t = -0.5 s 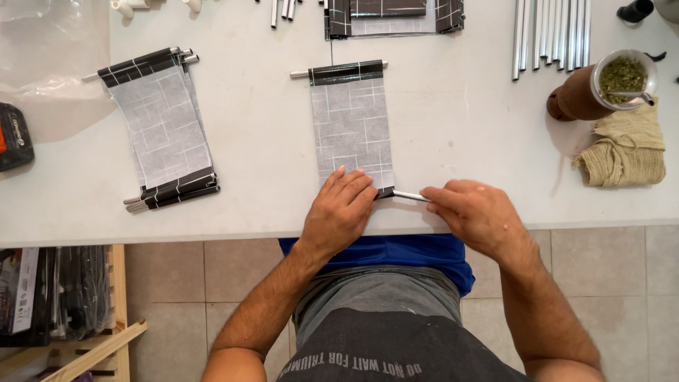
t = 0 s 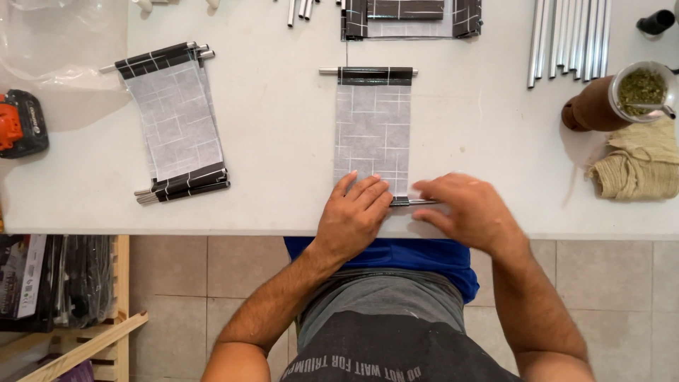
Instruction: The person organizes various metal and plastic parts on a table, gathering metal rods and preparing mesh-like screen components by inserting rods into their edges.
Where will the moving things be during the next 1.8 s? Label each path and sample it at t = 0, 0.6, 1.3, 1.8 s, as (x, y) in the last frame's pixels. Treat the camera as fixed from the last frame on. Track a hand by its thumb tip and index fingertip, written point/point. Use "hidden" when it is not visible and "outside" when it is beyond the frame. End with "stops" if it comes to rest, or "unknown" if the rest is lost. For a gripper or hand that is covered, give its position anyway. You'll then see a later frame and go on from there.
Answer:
gray fabric panel with black edges: (372, 136) (376, 126) (281, 120) (173, 123)
short metal rod: (412, 202) (356, 191) (267, 190) (189, 181)
left hand: (391, 204)/(389, 196) (385, 194)/(386, 189) (290, 199)/(294, 191) (207, 181)/(211, 163)
right hand: (413, 209)/(416, 190) (422, 177)/(420, 152) (323, 56)/(321, 42) (195, 49)/(176, 25)

